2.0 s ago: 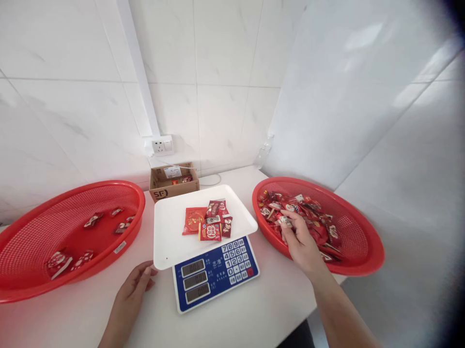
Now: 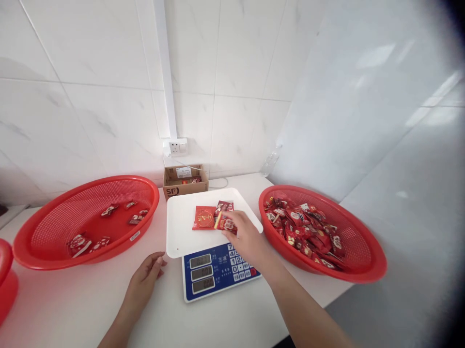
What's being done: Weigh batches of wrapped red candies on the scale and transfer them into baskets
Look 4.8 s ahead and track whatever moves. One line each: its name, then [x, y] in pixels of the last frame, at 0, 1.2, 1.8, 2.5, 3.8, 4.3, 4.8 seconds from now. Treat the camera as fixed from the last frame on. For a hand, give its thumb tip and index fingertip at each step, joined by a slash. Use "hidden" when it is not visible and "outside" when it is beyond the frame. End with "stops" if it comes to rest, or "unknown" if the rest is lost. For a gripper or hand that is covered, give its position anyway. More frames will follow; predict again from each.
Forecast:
left hand: [164, 256]/[165, 255] [162, 257]/[165, 256] [162, 257]/[165, 256] [160, 255]/[163, 255] [148, 258]/[153, 265] unknown
right hand: [227, 229]/[223, 213] [218, 220]/[214, 206] [226, 233]/[222, 219] [264, 267]/[264, 257] [261, 265]/[255, 254] stops

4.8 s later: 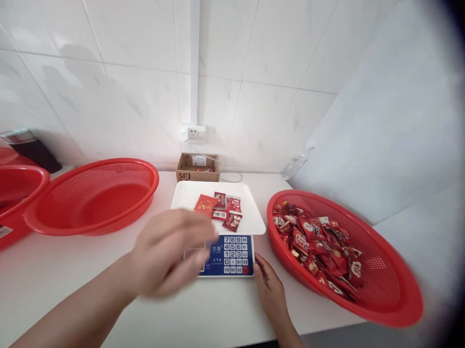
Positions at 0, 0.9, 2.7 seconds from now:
orange-red square candy packet: [206, 205] hidden [126, 200]
red and white candy packet: [233, 204] [233, 205] [131, 196]
left hand: [196, 220]/[197, 211] [233, 224]/[238, 199] [136, 186]/[135, 174]

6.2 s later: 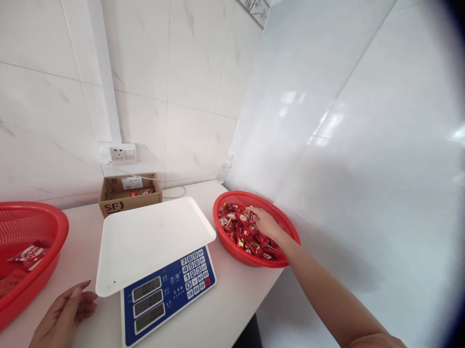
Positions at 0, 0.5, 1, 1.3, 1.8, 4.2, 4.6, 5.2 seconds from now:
pair of red candies with round white logos: hidden hidden [230, 210] [181, 224] [172, 230] stops
red candy with black and white pattern: hidden hidden hidden hidden hidden hidden [262, 217] [176, 237]
right hand: [256, 216]/[246, 208] [240, 223]/[242, 222] [232, 203]/[239, 213] [184, 219]/[195, 228] [185, 216]/[186, 220] [257, 211]/[256, 211] [257, 218]/[258, 221] [182, 248]/[175, 240]

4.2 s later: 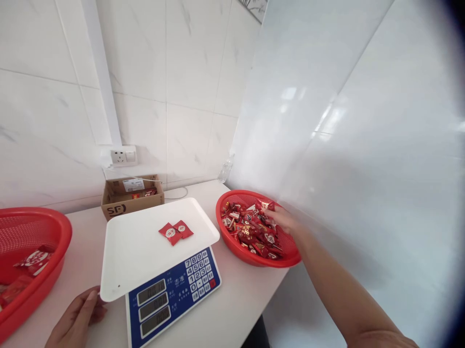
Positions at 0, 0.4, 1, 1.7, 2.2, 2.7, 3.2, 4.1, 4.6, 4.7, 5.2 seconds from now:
red candy with black and white pattern: hidden [265, 215] [179, 238] [174, 251] stops
red candy with gold lettering: hidden hidden [184, 246] [174, 246] [175, 237] [150, 245] stops
right hand: [261, 209]/[259, 210] [261, 216]/[261, 220] [186, 250]/[178, 242] [178, 250]/[167, 243] [188, 239]/[173, 223] [185, 232]/[176, 220] [190, 240]/[181, 232] [169, 256]/[164, 237] [262, 247]/[260, 233] [263, 249]/[260, 236] [257, 246]/[252, 232]

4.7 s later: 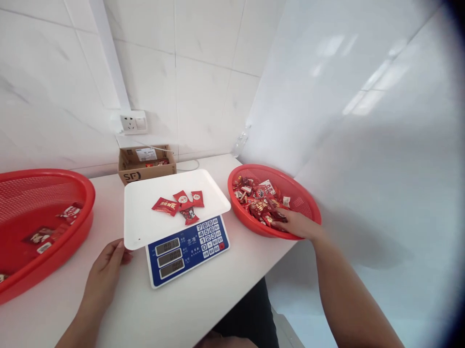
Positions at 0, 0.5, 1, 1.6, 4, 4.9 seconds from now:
dark red wrapped candy: hidden hidden hidden [273, 209] [284, 198] hidden
right hand: [273, 221]/[272, 209] [268, 218]/[264, 205] [264, 211]/[263, 199] [267, 212]/[267, 200] [268, 209]/[282, 190] [276, 211]/[277, 200]

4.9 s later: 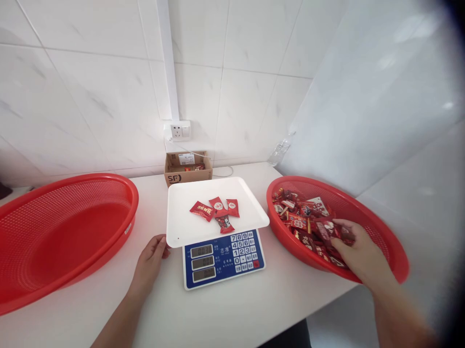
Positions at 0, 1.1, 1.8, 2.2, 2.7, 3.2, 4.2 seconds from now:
red candy with yellow picture: [344, 233] [349, 236] [294, 226] [234, 221] [228, 220] [229, 215] [229, 215]
right hand: [330, 236]/[332, 222] [333, 230]/[337, 228] [283, 221]/[286, 204] [242, 212]/[240, 192] [236, 221]/[227, 212] [265, 231]/[259, 223] [228, 248]/[221, 236]

